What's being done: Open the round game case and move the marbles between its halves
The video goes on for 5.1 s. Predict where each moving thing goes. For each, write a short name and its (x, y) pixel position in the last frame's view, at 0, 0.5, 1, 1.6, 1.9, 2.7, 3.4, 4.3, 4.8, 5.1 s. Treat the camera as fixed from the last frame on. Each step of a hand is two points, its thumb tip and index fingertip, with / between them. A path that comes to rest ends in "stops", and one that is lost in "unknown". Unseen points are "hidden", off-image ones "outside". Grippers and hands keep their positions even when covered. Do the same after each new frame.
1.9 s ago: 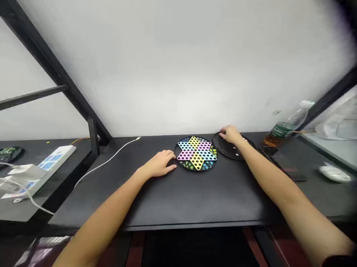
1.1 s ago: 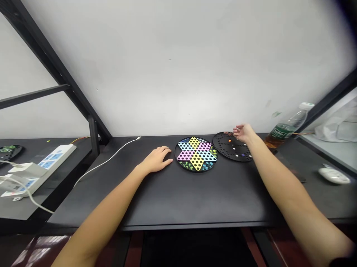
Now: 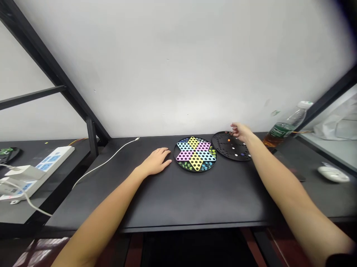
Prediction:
bunch of reddish marbles: (234, 131) hidden hidden hidden hidden (238, 130) hidden hidden (225, 132) (219, 134)
right hand: (231, 124)/(232, 127) (224, 131)/(226, 132) (236, 123)/(239, 126) (221, 133)/(224, 134) (221, 132)/(222, 134) (235, 121)/(235, 123) (228, 133)/(230, 133) (221, 133)/(225, 133) (219, 124)/(222, 125) (213, 126)/(216, 127)

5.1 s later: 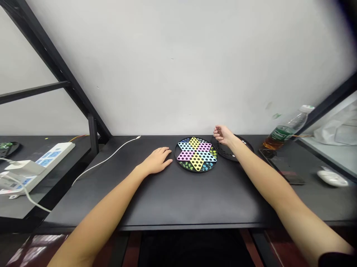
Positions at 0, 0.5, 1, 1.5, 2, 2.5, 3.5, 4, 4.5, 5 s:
bunch of reddish marbles: (220, 135) hidden hidden hidden (177, 148) stops
right hand: (214, 127)/(217, 128) (179, 144)/(186, 149) (172, 151)/(175, 149) (171, 148)/(174, 146) (181, 145)/(176, 144) (177, 146)/(177, 147) (178, 150)/(175, 152) (177, 155)/(178, 156) (182, 149)/(179, 150) (207, 135)/(205, 135)

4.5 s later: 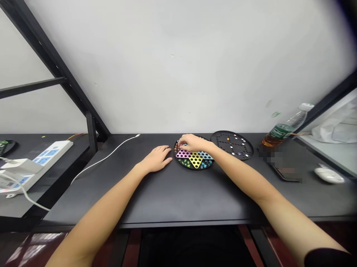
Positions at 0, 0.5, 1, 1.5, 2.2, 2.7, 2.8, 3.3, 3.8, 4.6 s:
round game case lid, black inside with printed top: (232, 145) (232, 145) (232, 145) (232, 145) (232, 145) (232, 145) (232, 145) (232, 142) (202, 129) (194, 151)
orange marble: (228, 139) (228, 139) (211, 149) (192, 161) (191, 164) (190, 165) (190, 165) (190, 165) (190, 165) hidden
right hand: (182, 147)/(179, 148) (206, 133)/(205, 133) (228, 140)/(228, 140) (196, 164)/(193, 167) (193, 168)/(191, 169) unknown

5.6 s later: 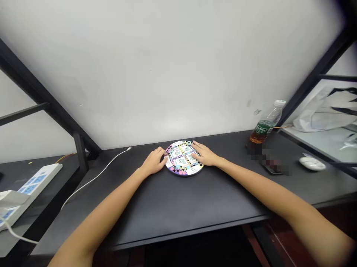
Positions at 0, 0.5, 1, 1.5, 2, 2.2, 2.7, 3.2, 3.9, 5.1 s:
left hand: (167, 157)/(167, 156) (165, 155)/(166, 150) (161, 154)/(159, 147) stops
right hand: (191, 154)/(190, 145) (195, 150)/(191, 144) (200, 145)/(201, 139) unknown

